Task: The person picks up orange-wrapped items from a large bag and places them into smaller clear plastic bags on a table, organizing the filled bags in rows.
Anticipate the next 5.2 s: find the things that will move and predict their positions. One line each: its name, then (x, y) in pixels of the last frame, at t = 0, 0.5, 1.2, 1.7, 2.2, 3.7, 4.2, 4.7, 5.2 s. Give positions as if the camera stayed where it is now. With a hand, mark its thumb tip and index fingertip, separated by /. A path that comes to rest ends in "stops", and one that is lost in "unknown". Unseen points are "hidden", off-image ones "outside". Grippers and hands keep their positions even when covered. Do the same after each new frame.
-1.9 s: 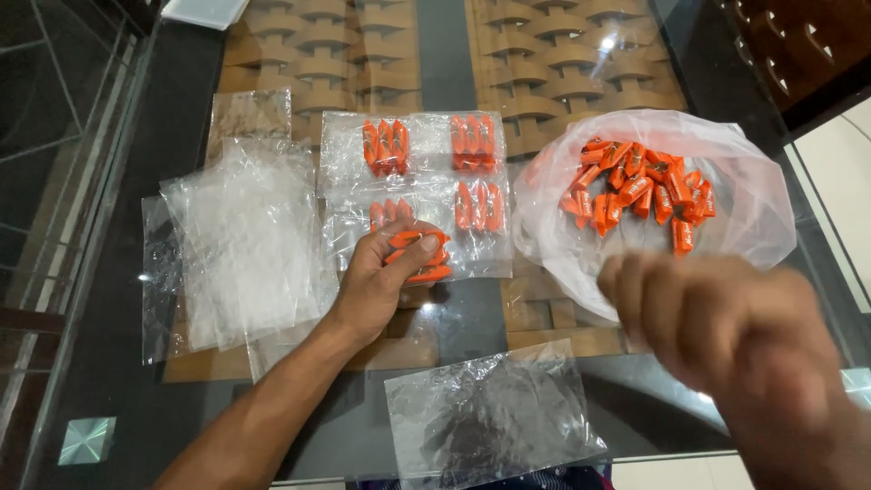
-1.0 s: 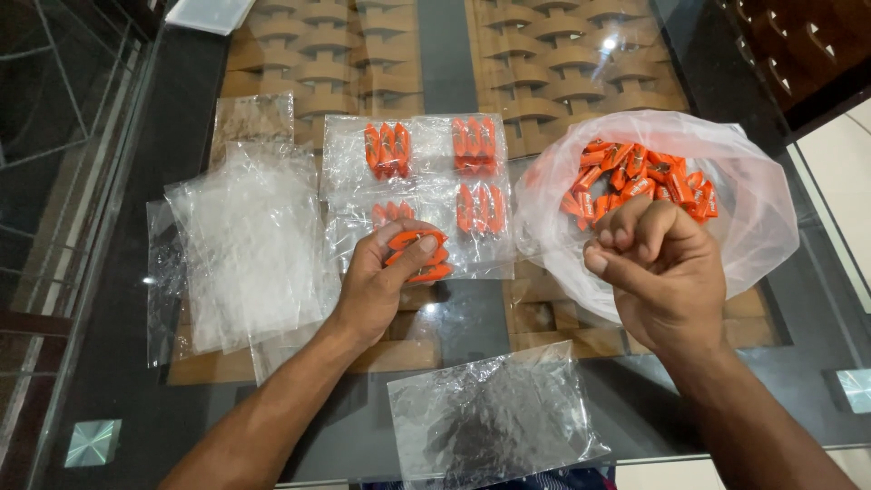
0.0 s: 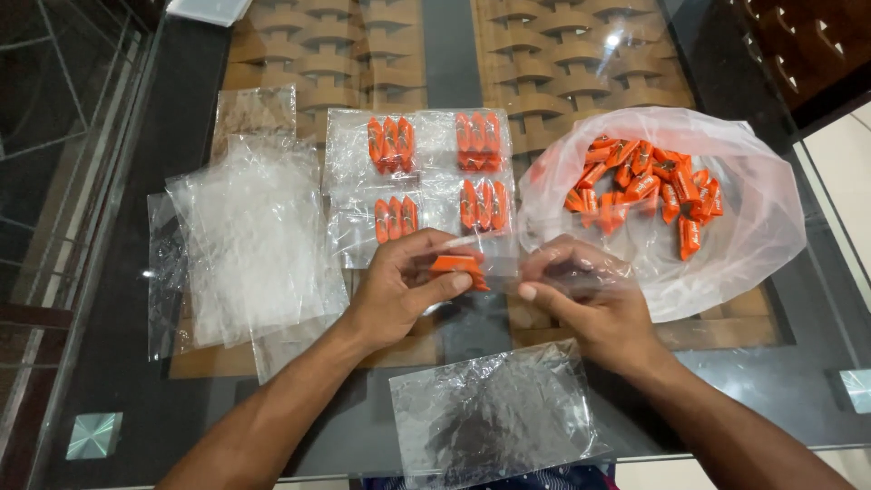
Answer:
clear bag with three orange candies: (465, 269) (496, 280) (505, 275) (511, 287) (511, 290) (506, 297) (493, 296) (497, 277) (496, 276)
left hand: (474, 277)/(474, 246) (473, 274)/(477, 253) (469, 267)/(478, 254) (484, 285)/(481, 255) (474, 282)/(475, 263) (447, 270)/(476, 284) (435, 267)/(470, 276) (470, 283)/(478, 245) (473, 285)/(471, 249)
right hand: (521, 295)/(526, 260) (536, 277)/(548, 248) (547, 252)/(537, 257) (547, 260)/(539, 252) (544, 277)/(544, 260) (559, 264)/(551, 271) (525, 292)/(514, 249) (533, 277)/(527, 235) (522, 291)/(520, 240)

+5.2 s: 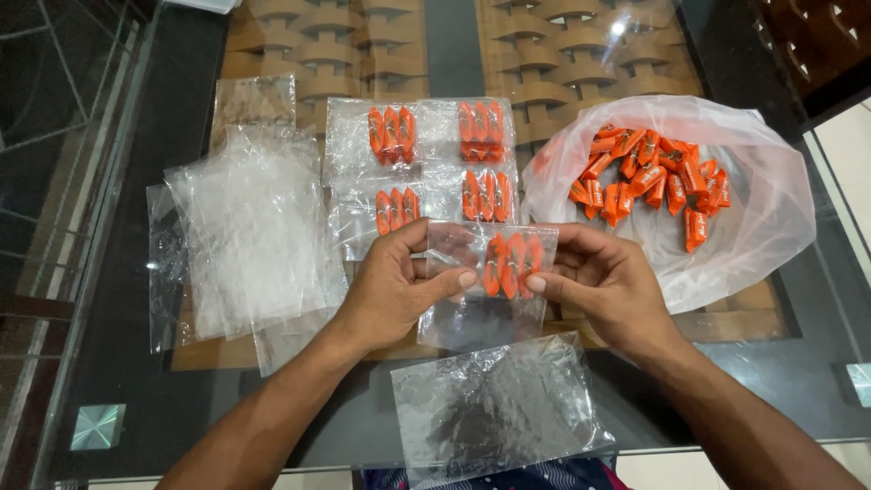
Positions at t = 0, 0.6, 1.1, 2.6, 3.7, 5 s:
clear bag with three orange candies: (498, 268) (497, 259) (502, 249) (498, 257) (494, 255) (380, 118)
left hand: (475, 277)/(472, 240) (476, 280)/(468, 230) (473, 283)/(444, 194) (492, 277)/(493, 254) (449, 246)/(454, 244) (336, 100)/(329, 104)
right hand: (524, 283)/(523, 231) (538, 272)/(547, 210) (528, 292)/(539, 224) (521, 280)/(534, 250) (531, 261)/(542, 217) (421, 122)/(429, 95)

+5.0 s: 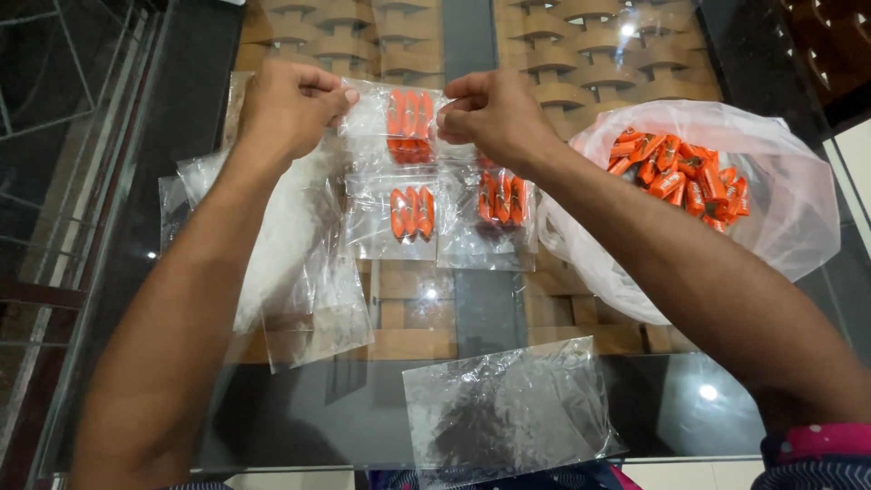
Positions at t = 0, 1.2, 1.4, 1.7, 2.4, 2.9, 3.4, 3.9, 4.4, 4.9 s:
clear bag with three orange candies: (399, 114) (413, 128) (418, 130) (398, 121) stops
empty clear plastic bag: (508, 408) (510, 413) (502, 411) (508, 413) (514, 297) (507, 377) (512, 383) (509, 398) (510, 404) (509, 408)
left hand: (356, 95)/(348, 99) (452, 180)/(431, 99) (454, 178)/(430, 100) (459, 166)/(431, 80) (474, 272)/(480, 264) (466, 321)/(469, 258) (498, 425)/(518, 382) (482, 432)/(501, 395) (495, 447)/(502, 398) (301, 270)/(287, 220)
right hand: (442, 120)/(449, 93) (497, 401)/(482, 349) (491, 393)/(479, 350) (494, 376)/(491, 361) (551, 284)/(559, 239) (514, 343)/(496, 310) (537, 380)/(546, 334) (547, 403)/(573, 347) (550, 352)/(600, 329) (545, 332)/(572, 322)

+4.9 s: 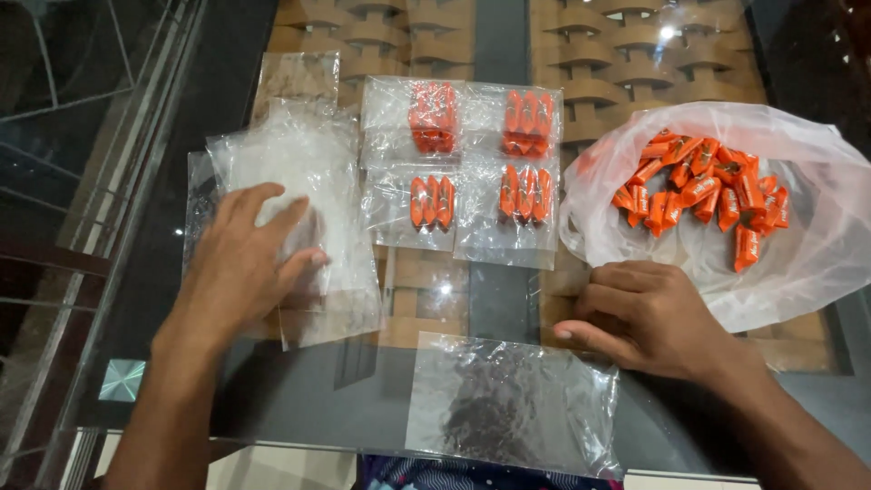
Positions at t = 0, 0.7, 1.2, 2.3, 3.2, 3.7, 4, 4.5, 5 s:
small clear plastic bag: (293, 218) (509, 322) (555, 285) (543, 250) (515, 220) (519, 222) (516, 224) (518, 220) (518, 216)
orange-wrapped candy: hidden hidden hidden hidden hidden hidden hidden (745, 252) (732, 225)
left hand: (318, 252)/(308, 201) (530, 334)/(535, 288) (540, 291)/(511, 193) (500, 258)/(498, 239) (482, 226)/(478, 226) (488, 229)/(484, 227) (486, 227)/(482, 224) stops
right hand: (559, 332)/(589, 324) (546, 432)/(526, 282) (619, 316)/(579, 225) (631, 239)/(619, 243) (668, 224)/(684, 175) (641, 205)/(632, 145) (666, 229)/(659, 185) (750, 235)/(756, 211) (746, 241)/(723, 219)

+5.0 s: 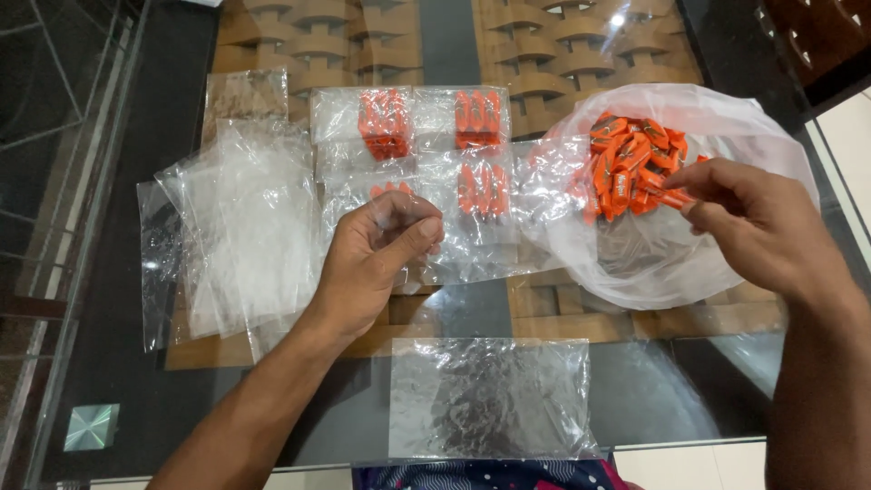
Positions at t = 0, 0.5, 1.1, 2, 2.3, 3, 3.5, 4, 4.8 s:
small clear plastic bag: (470, 214) (470, 212) (503, 185) (436, 203) (432, 205) stops
orange-wrapped candy: (678, 200) (615, 203) (620, 211) (540, 234) (549, 232) (564, 213) (531, 240) (574, 214) (579, 210)
left hand: (435, 224)/(436, 226) (432, 222)/(433, 225) (425, 286)/(434, 181) (462, 237)/(456, 238) (469, 239)/(462, 241) (475, 248)/(466, 249) stops
right hand: (691, 214)/(668, 195) (622, 209)/(592, 193) (606, 206)/(590, 226) (545, 250)/(527, 216) (550, 241)/(549, 218) (571, 227)/(584, 201) (537, 255)/(548, 226) (580, 225)/(591, 206) (585, 216)/(590, 202)

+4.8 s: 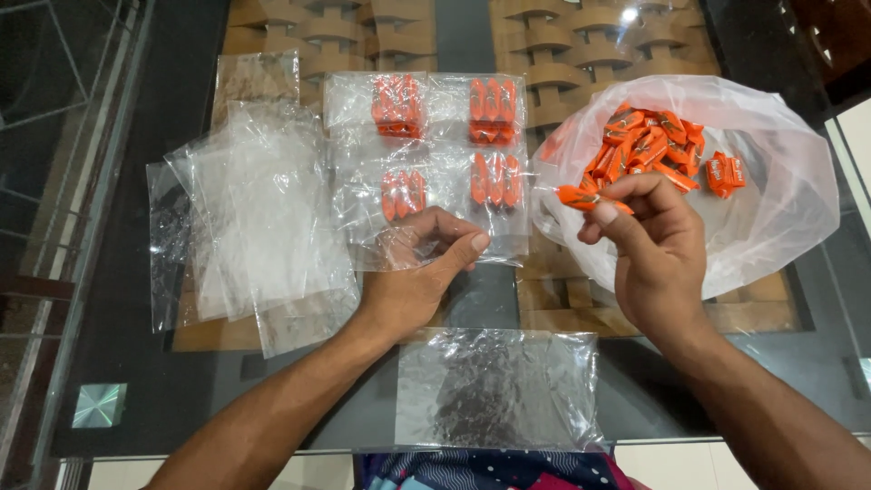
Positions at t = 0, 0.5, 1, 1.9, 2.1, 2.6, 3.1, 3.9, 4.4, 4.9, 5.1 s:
small clear plastic bag: (441, 193) (449, 202) (451, 201) (458, 206) (461, 208) (470, 208) (493, 202) (498, 218) (534, 199) (510, 220) (503, 228)
orange-wrapped candy: (593, 201) (530, 234) (493, 245) (518, 248) (521, 248) (496, 251) (514, 241) (488, 246) (525, 226) (483, 231) (477, 239)
left hand: (486, 238)/(479, 238) (499, 248)/(491, 228) (501, 244)/(494, 219) (502, 258)/(493, 211) (503, 263)/(492, 212) (504, 264)/(493, 212) (498, 254)/(499, 211) (507, 264)/(501, 218) (484, 240)/(483, 201) (495, 252)/(487, 210) (510, 260)/(500, 218)
right hand: (600, 207)/(605, 193) (551, 235)/(549, 214) (534, 254)/(525, 236) (545, 246)/(525, 225) (545, 246)/(533, 226) (517, 277)/(505, 239) (537, 257)/(530, 222) (510, 278)/(512, 230) (548, 235)/(554, 206) (514, 269)/(512, 231) (504, 278)/(505, 233)

